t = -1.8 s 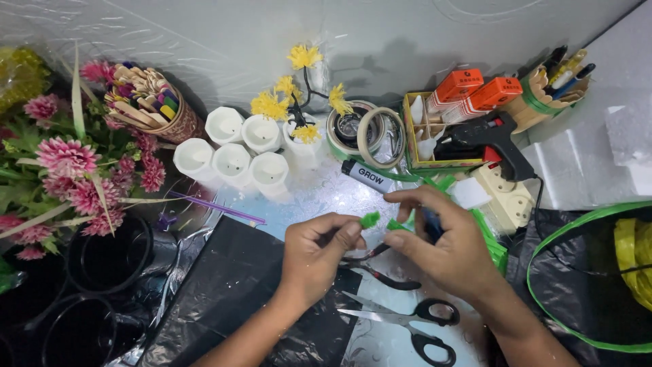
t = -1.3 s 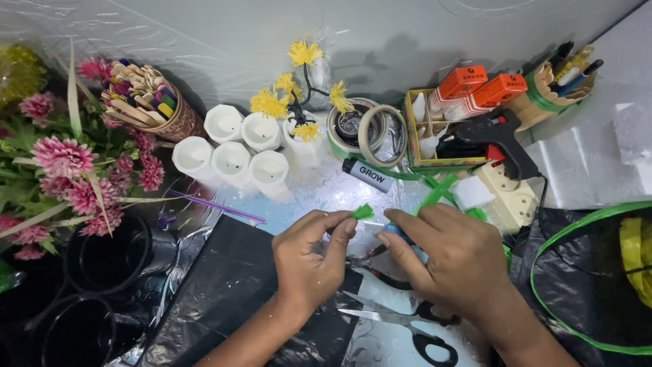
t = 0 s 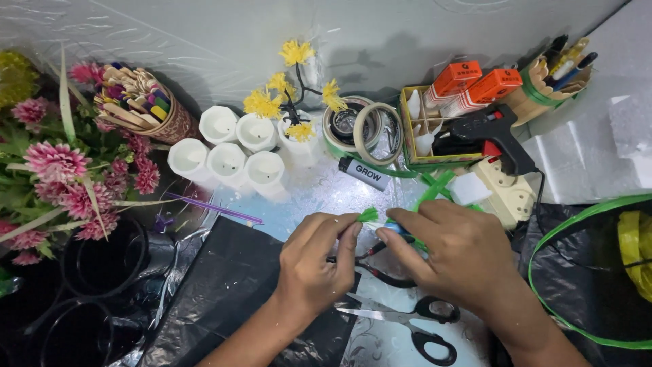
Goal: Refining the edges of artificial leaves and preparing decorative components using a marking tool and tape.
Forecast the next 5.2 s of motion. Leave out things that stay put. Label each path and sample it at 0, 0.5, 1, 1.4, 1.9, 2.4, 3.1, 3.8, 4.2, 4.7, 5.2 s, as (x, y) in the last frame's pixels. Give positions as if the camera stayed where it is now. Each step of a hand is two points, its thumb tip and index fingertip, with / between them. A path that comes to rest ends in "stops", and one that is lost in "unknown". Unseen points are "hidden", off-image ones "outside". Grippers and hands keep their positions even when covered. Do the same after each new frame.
blue craft knife: (395, 227) (392, 219) (395, 230) (392, 226) (393, 218) (409, 221) (393, 220) (391, 230) (388, 224) (389, 219) (404, 217)
left hand: (354, 229)/(360, 217) (363, 239)/(366, 225) (352, 227)/(356, 221) (358, 234)/(360, 221) (364, 237)/(368, 230) (351, 227)/(353, 222) (360, 236)/(365, 227) (347, 216)/(352, 220) (351, 220)/(356, 226) (359, 231)/(364, 224) (347, 218)/(351, 218)
right hand: (383, 232)/(391, 216) (381, 219)/(395, 210) (383, 233)/(391, 217) (379, 231)/(393, 216) (383, 220)/(397, 213) (396, 223)/(400, 210) (382, 226)/(392, 211) (376, 233)/(386, 218) (374, 230)/(385, 213) (379, 225)/(390, 212) (391, 218)/(399, 208)

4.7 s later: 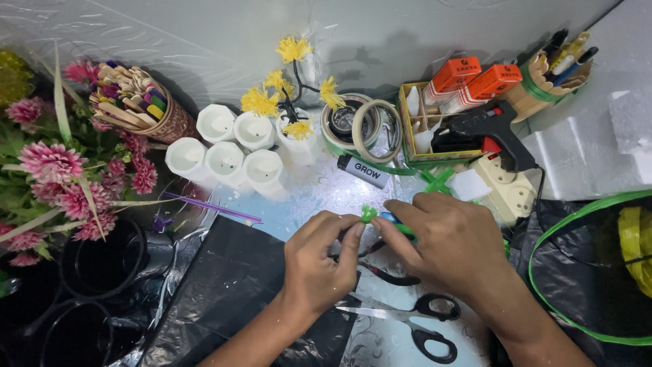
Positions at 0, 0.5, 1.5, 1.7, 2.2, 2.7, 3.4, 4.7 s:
small green frayed raffia tuft: (368, 214) (359, 207) (367, 216) (364, 214) (351, 203) (357, 207) (358, 207) (365, 212)
blue craft knife: (389, 217) (404, 215) (386, 216) (387, 210) (386, 218) (383, 218) (401, 206) (387, 214)
left hand: (359, 229)/(364, 222) (347, 216)/(350, 216) (358, 223)/(364, 227) (355, 220)/(360, 224) (341, 212)/(350, 216) (348, 217)/(357, 220) (348, 216)/(355, 220) (356, 221)/(361, 228)
right hand: (379, 223)/(390, 210) (390, 216)/(399, 205) (376, 224)/(386, 206) (376, 216)/(392, 206) (373, 223)/(384, 206) (371, 223)/(382, 207) (390, 210)/(395, 199) (374, 221)/(389, 210)

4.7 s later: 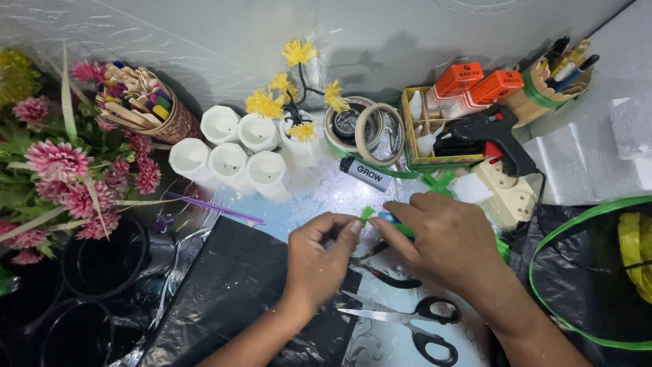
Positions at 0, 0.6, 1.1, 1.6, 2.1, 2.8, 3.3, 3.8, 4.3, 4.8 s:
small green frayed raffia tuft: (367, 214) (346, 199) (357, 206) (370, 220) (363, 211) (361, 210) (363, 212) (372, 216) (367, 213) (364, 210)
blue craft knife: (389, 217) (401, 207) (387, 221) (392, 213) (388, 223) (402, 210) (390, 220) (404, 204) (395, 223) (391, 219)
left hand: (358, 223)/(363, 230) (339, 212)/(348, 207) (347, 220)/(356, 211) (363, 226)/(369, 232) (353, 222)/(359, 220) (352, 222)/(356, 219) (357, 225)/(361, 220) (361, 232)/(364, 218) (355, 225)/(358, 217) (357, 227)/(359, 216)
right hand: (376, 224)/(391, 213) (388, 209)/(395, 203) (374, 228)/(383, 210) (382, 220)/(393, 206) (376, 231)/(386, 214) (389, 215)/(398, 207) (377, 226)/(388, 214) (393, 206)/(403, 199) (381, 229)/(396, 218) (375, 223)/(397, 218)

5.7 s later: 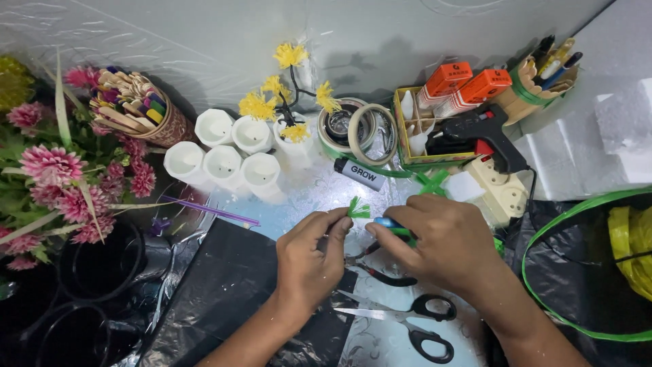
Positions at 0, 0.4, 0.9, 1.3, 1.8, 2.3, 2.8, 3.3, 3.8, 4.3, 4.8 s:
blue craft knife: (386, 222) (384, 222) (384, 220) (387, 216) (388, 228) (385, 223) (394, 212) (387, 224) (386, 222) (388, 218) (394, 211)
left hand: (346, 224)/(347, 210) (347, 224)/(349, 216) (349, 226)/(352, 219) (355, 233)/(361, 222) (347, 226)/(351, 217) (352, 230)/(354, 218) (356, 231)/(361, 222) (346, 224)/(348, 215) (352, 228)/(354, 216) (354, 227)/(358, 220) (354, 229)/(359, 219)
right hand: (372, 228)/(390, 221) (369, 227)/(391, 222) (370, 225)/(394, 223) (378, 219)/(401, 223) (373, 234)/(392, 227) (372, 228)/(397, 226) (380, 211)/(401, 216) (374, 227)/(390, 222) (371, 226)/(393, 223) (375, 220)/(397, 223) (381, 211)/(399, 212)

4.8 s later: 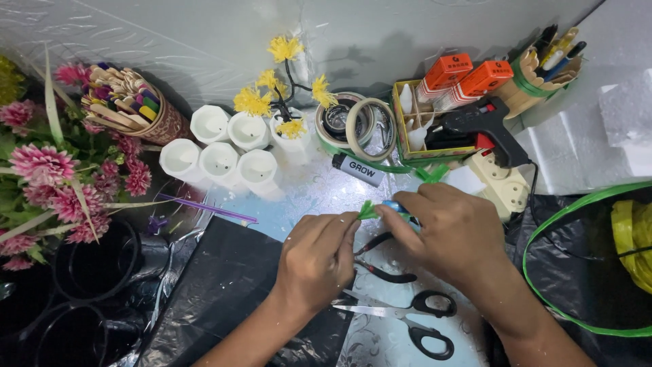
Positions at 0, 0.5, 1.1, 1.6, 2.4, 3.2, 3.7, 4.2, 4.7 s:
small green frayed raffia tuft: (367, 211) (348, 201) (354, 205) (357, 209) (366, 216) (361, 210) (363, 208) stops
blue craft knife: (393, 207) (381, 220) (381, 215) (395, 203) (387, 213) (386, 220) (386, 217) (385, 216) (389, 210)
left hand: (353, 225)/(358, 216) (337, 216)/(339, 207) (345, 218)/(350, 218) (345, 220)/(353, 223) (362, 231)/(366, 225) (349, 224)/(354, 217) (355, 226)/(355, 215) (355, 224)/(357, 216) (360, 227)/(361, 220)
right hand: (380, 206)/(398, 208) (366, 223)/(387, 220) (367, 220)/(387, 215) (381, 202)/(396, 199) (375, 216)/(398, 218) (372, 224)/(388, 218) (372, 223)/(396, 222) (371, 220)/(401, 223) (376, 214)/(402, 218)

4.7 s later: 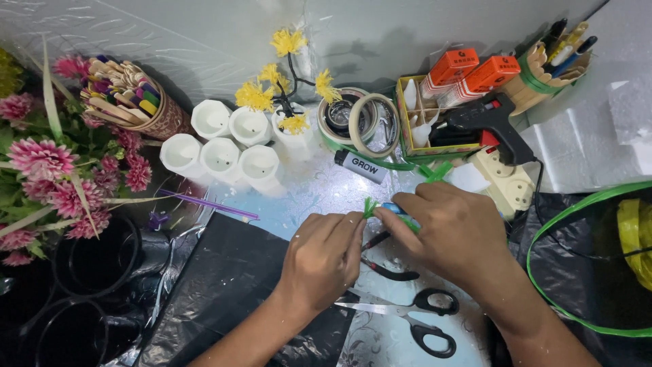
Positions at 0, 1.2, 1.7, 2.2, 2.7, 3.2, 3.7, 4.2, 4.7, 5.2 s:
small green frayed raffia tuft: (369, 209) (382, 214) (377, 212) (365, 205) (372, 210) (372, 216) (371, 227) (371, 221) (357, 209) (363, 210)
blue craft knife: (392, 208) (427, 209) (422, 204) (442, 193) (428, 213) (424, 213) (425, 210) (415, 213) (389, 225) (386, 220)
green raffia strip: (435, 173) (434, 173) (434, 177) (420, 202) (448, 179) (445, 180) (441, 179) (443, 180) (435, 178) (435, 178)
left hand: (363, 224)/(364, 218) (347, 217)/(367, 215) (368, 222)/(363, 222) (355, 213)/(356, 215) (362, 226)/(362, 218) (367, 229)/(366, 224) (369, 233)/(371, 231) (367, 231)/(373, 228) (347, 220)/(351, 219) (356, 224)/(357, 223)
right hand: (379, 211)/(405, 216) (386, 217)/(379, 217) (384, 218)/(384, 217) (399, 207)/(393, 177) (379, 227)/(371, 179) (375, 226)/(375, 215) (373, 223)/(374, 227) (371, 221)/(372, 227) (376, 229)/(383, 215) (374, 228)/(383, 209)

